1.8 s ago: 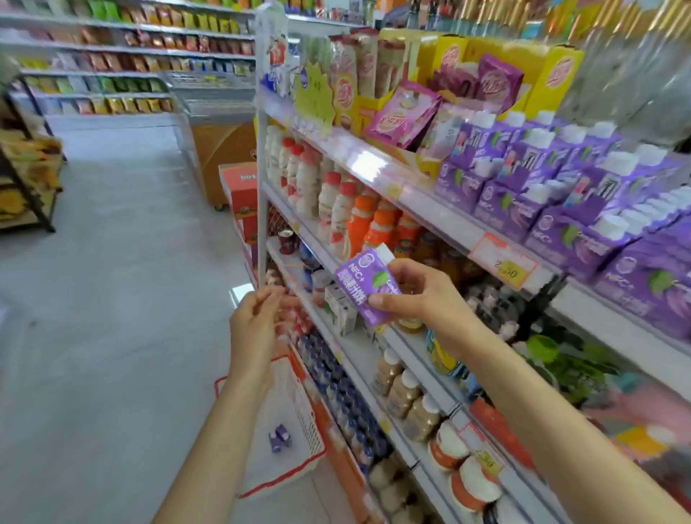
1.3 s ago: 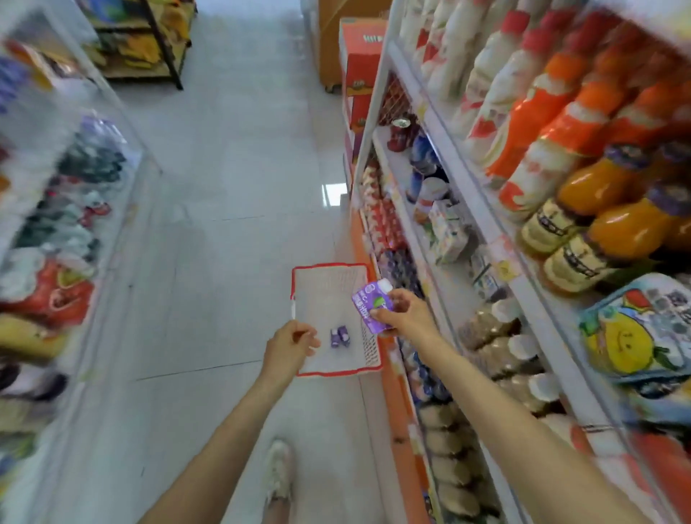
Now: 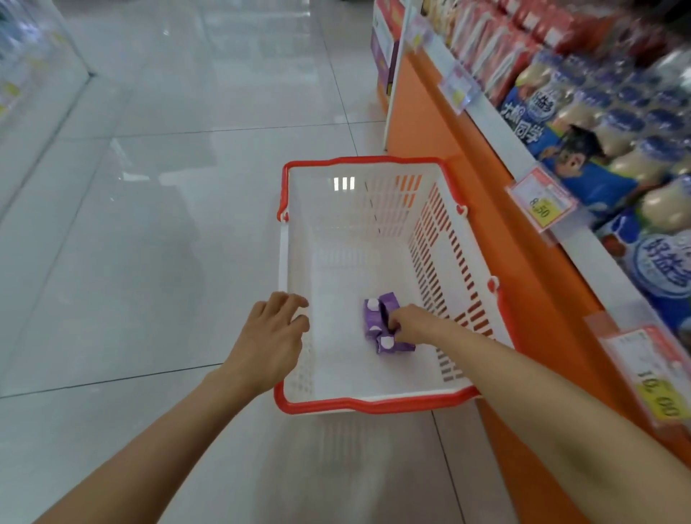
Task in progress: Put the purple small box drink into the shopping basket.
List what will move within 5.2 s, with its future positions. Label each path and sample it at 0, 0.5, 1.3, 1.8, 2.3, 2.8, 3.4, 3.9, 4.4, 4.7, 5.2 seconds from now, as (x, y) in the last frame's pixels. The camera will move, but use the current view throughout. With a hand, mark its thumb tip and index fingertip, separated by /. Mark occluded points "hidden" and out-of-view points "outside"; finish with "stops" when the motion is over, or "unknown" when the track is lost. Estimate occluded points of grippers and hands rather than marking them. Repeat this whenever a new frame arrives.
small purple drink carton with white cap: (390, 311) (425, 275) hidden hidden hidden hidden hidden hidden hidden hidden hidden
left hand: (288, 341)/(295, 336) (327, 278)/(333, 259) unknown
right hand: (395, 335)/(394, 331) (439, 269)/(425, 262) unknown

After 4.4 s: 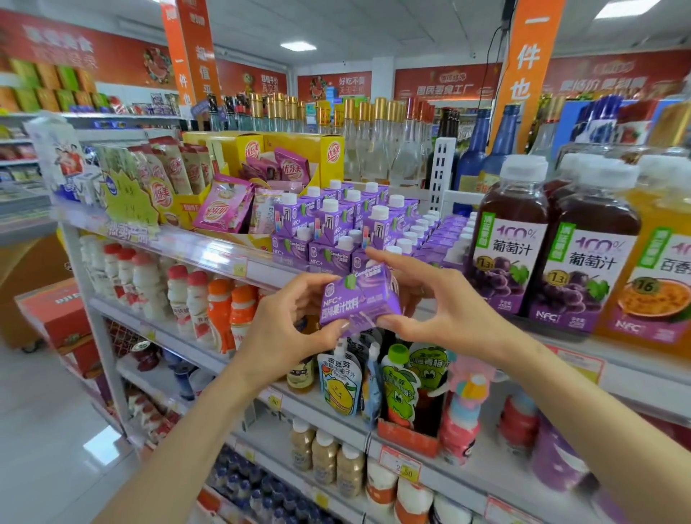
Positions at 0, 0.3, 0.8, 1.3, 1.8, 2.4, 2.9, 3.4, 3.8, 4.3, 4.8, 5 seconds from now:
small purple drink carton with white cap: (360, 299) (358, 319) (346, 321) (390, 337) (433, 253) (429, 269) (430, 269) hidden hidden hidden hidden hidden
small purple drink carton with white cap: hidden hidden hidden hidden hidden hidden hidden (435, 251) (438, 229) (426, 238) (357, 287) (343, 309)
left hand: (351, 326)/(343, 279) (352, 351)/(340, 293) (340, 355)/(331, 292) (356, 354)/(368, 290) (362, 289)/(365, 252) (366, 292)/(373, 267) (416, 260)/(425, 240) (455, 255)/(454, 247) (455, 200)/(450, 198) (422, 210)/(422, 202) (351, 304)/(348, 274) (343, 334)/(339, 303)
right hand: (368, 320)/(361, 246) (378, 325)/(373, 285) (366, 325)/(352, 287) (378, 334)/(362, 303) (417, 255)/(420, 227) (421, 275)/(429, 255) (460, 211)/(459, 214) (465, 306)/(460, 304) (458, 298)/(451, 299) (417, 252)/(443, 207) (364, 292)/(367, 261) (345, 311)/(363, 299)

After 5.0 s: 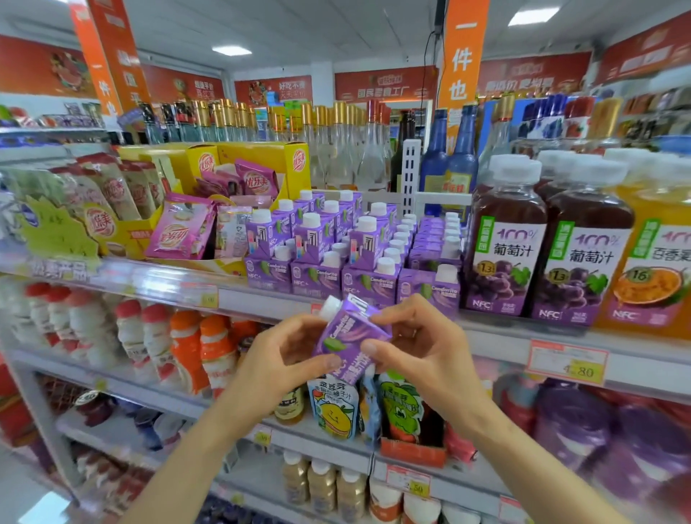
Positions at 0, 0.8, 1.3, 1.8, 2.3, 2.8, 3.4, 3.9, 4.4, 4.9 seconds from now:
small purple drink carton with white cap: (352, 339) (332, 374) (318, 376) (327, 378) (347, 359) (384, 301) (430, 242) (433, 245) (430, 252) (431, 260)
left hand: (354, 366)/(341, 330) (320, 359)/(343, 336) (303, 361)/(329, 342) (320, 372)/(320, 347) (335, 398)/(329, 315) (313, 320)/(331, 299) (362, 280)/(346, 239) (359, 276)/(349, 247) stops
right hand: (360, 344)/(374, 326) (353, 356)/(339, 329) (351, 365)/(337, 331) (326, 378)/(323, 344) (357, 337)/(349, 340) (390, 294)/(398, 276) (423, 237)/(426, 210) (438, 252)/(445, 226) (430, 252)/(435, 229) (440, 255)/(435, 251)

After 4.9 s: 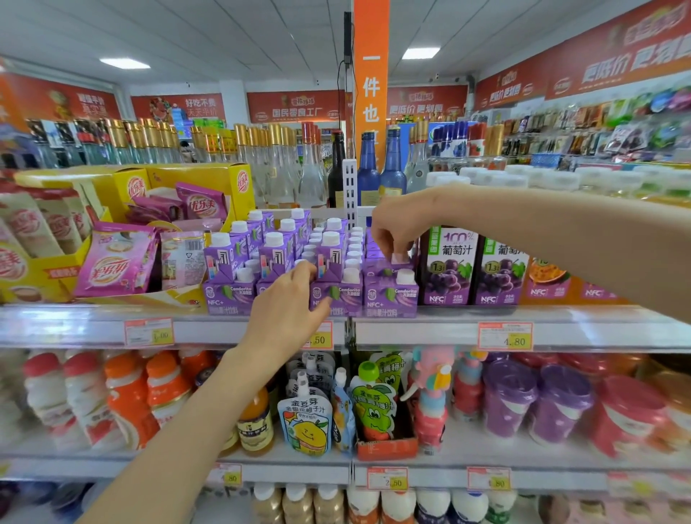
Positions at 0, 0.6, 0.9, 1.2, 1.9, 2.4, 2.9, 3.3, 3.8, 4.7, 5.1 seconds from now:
small purple drink carton with white cap: hidden hidden hidden (386, 254) (385, 248) (377, 220) (356, 304) (345, 326) (353, 308) (356, 297) (366, 303)
left hand: (332, 290)/(318, 262) (389, 231)/(391, 221) (389, 247)/(408, 257) (396, 247)/(400, 243) (399, 232)/(396, 228) (367, 195)/(371, 187) (341, 307)/(352, 256) (343, 330)/(347, 298) (358, 340)/(343, 273) (347, 327)/(328, 270) (384, 323)/(378, 265)
right hand: (396, 260)/(392, 257) (404, 283)/(387, 268) (420, 317)/(403, 291) (420, 319)/(406, 299) (420, 309)/(411, 302) (400, 267)/(419, 211) (361, 309)/(370, 282) (349, 327)/(365, 288) (369, 285)/(361, 296) (380, 302)/(377, 285) (385, 327)/(386, 287)

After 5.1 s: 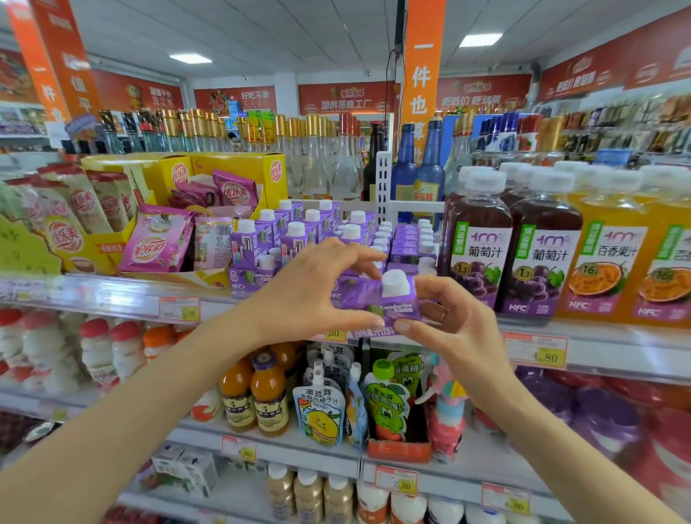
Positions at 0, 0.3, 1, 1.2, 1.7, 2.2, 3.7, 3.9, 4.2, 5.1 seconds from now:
small purple drink carton with white cap: (376, 300) (393, 253) (414, 245) (411, 254) hidden hidden hidden hidden hidden hidden
small purple drink carton with white cap: hidden hidden hidden hidden (413, 241) (411, 242) (378, 299) (381, 303) (383, 305) (381, 294)
left hand: (388, 322)/(392, 262) (394, 260)/(396, 232) (423, 248)/(420, 230) (419, 258)/(418, 242) (434, 241)/(421, 240) (428, 229)/(415, 231) (383, 283)/(367, 273) (374, 268)/(370, 276) (386, 314)/(388, 265) (364, 308)/(353, 264)
right hand: (393, 326)/(399, 286) (419, 304)/(425, 266) (437, 298)/(430, 297) (436, 297)/(430, 296) (438, 297)/(430, 295) (437, 295)/(428, 295) (375, 320)/(402, 289) (379, 318)/(389, 280) (397, 301)/(403, 299) (399, 301)/(384, 292)

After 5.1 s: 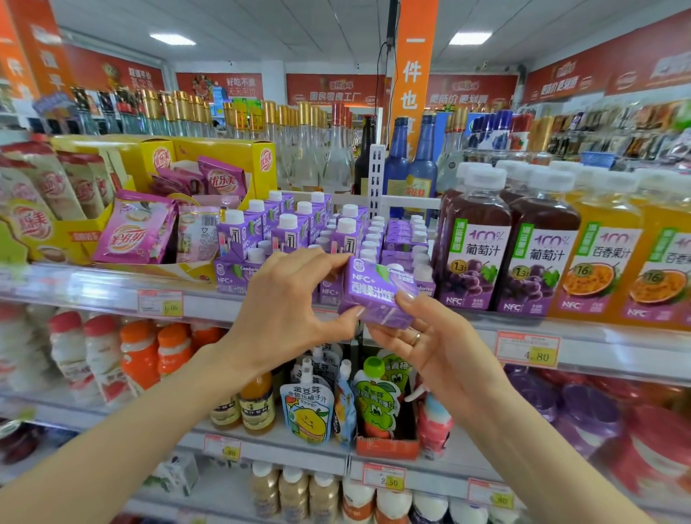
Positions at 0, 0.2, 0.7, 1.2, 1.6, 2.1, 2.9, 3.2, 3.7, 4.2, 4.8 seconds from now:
small purple drink carton with white cap: (379, 292) (382, 304) (376, 306) (404, 214) (402, 214) (405, 232) hidden hidden hidden hidden hidden
small purple drink carton with white cap: hidden hidden hidden hidden hidden hidden hidden hidden hidden (400, 231) (371, 179)
left hand: (361, 306)/(349, 260) (350, 281)/(364, 254) (362, 283)/(359, 285) (322, 296)/(314, 268) (329, 286)/(331, 260) (325, 283)/(329, 265) (330, 265)/(331, 255) (373, 193)/(371, 190) (414, 229)/(407, 233) (411, 208)/(408, 212) (367, 129)/(359, 143)
right hand: (399, 299)/(381, 289) (379, 331)/(374, 295) (375, 330)/(386, 290) (406, 218)/(401, 188) (402, 212)/(416, 191) (415, 237)/(419, 213) (395, 219)/(390, 217) (407, 252)/(398, 254) (421, 291)/(418, 292) (425, 278)/(419, 285) (396, 215)/(426, 174)

